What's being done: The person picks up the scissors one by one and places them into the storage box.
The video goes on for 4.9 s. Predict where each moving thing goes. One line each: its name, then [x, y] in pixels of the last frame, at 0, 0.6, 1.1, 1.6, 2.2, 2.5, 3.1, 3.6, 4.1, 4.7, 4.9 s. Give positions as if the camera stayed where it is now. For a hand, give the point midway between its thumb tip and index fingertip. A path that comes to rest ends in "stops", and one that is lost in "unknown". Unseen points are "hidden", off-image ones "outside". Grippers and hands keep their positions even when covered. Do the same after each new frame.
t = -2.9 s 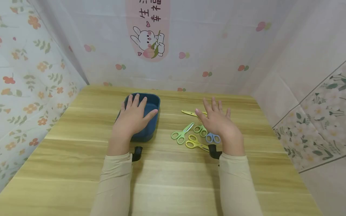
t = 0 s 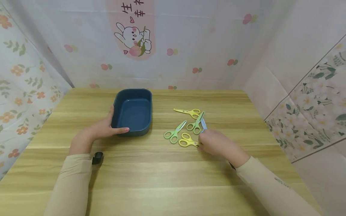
yellow scissors: [191, 142] [191, 143] [184, 148] [189, 152] [191, 150] [191, 151] [190, 151] [190, 151] [191, 153] [191, 140] [190, 133]
right hand: [204, 150] [202, 150] [189, 156] [189, 165] [194, 158] [200, 166] [198, 167] [197, 167] [199, 166] [201, 150] [199, 144]

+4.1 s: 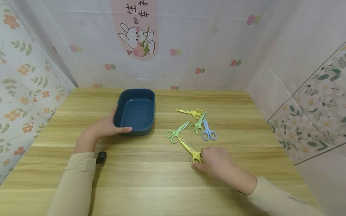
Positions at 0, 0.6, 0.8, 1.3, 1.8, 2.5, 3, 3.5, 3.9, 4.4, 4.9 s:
yellow scissors: [193, 153] [193, 140] [192, 133] [178, 120] [151, 109] [139, 115] [140, 120] [136, 123] stops
right hand: [201, 166] [203, 151] [202, 144] [187, 131] [160, 120] [146, 124] [145, 126] [145, 127] [149, 125] [160, 116] [177, 109]

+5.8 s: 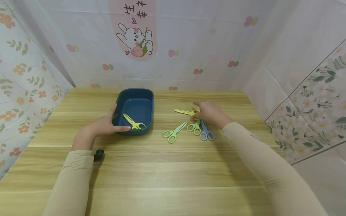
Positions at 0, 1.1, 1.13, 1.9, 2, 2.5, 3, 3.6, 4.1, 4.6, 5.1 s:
yellow scissors: [189, 113] [185, 110] [185, 110] [185, 111] [185, 111] [185, 111] [183, 108] [182, 108] [176, 104] [159, 101] [145, 103]
right hand: [194, 110] [193, 116] [192, 115] [193, 115] [193, 115] [193, 119] [191, 113] [190, 112] [183, 108] [168, 105] [156, 106]

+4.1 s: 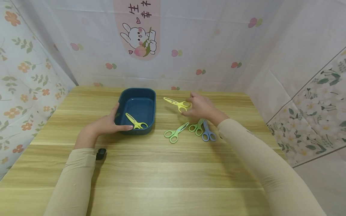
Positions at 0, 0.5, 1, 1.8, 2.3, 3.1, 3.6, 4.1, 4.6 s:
yellow scissors: [179, 104] [163, 101] [149, 103] [137, 118] stops
right hand: [186, 108] [170, 105] [159, 106] [146, 116] [143, 115] [152, 112] [169, 118] [202, 122] [211, 135]

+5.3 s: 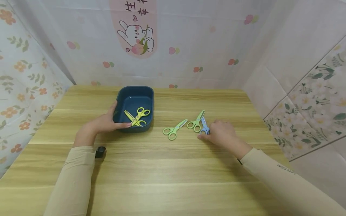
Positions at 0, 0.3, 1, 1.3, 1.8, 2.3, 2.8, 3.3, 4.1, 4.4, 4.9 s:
light blue scissors: [205, 127] [205, 127] [204, 126] [205, 127] [203, 127] [203, 127] [202, 126] [200, 123] [195, 107] [185, 102] [165, 92]
right hand: [209, 138] [209, 138] [207, 137] [207, 136] [206, 136] [206, 137] [206, 135] [206, 132] [203, 117] [193, 114] [173, 102]

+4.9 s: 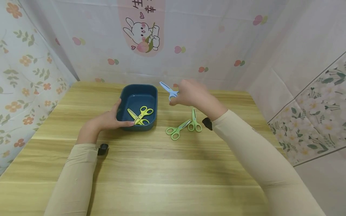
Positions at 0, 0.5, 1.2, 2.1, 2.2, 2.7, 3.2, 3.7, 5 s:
light blue scissors: [171, 92] [151, 89] hidden [142, 102] stops
right hand: [178, 102] [158, 96] [140, 102] [144, 96] [144, 96] [149, 97] [155, 100] [167, 102] [193, 105]

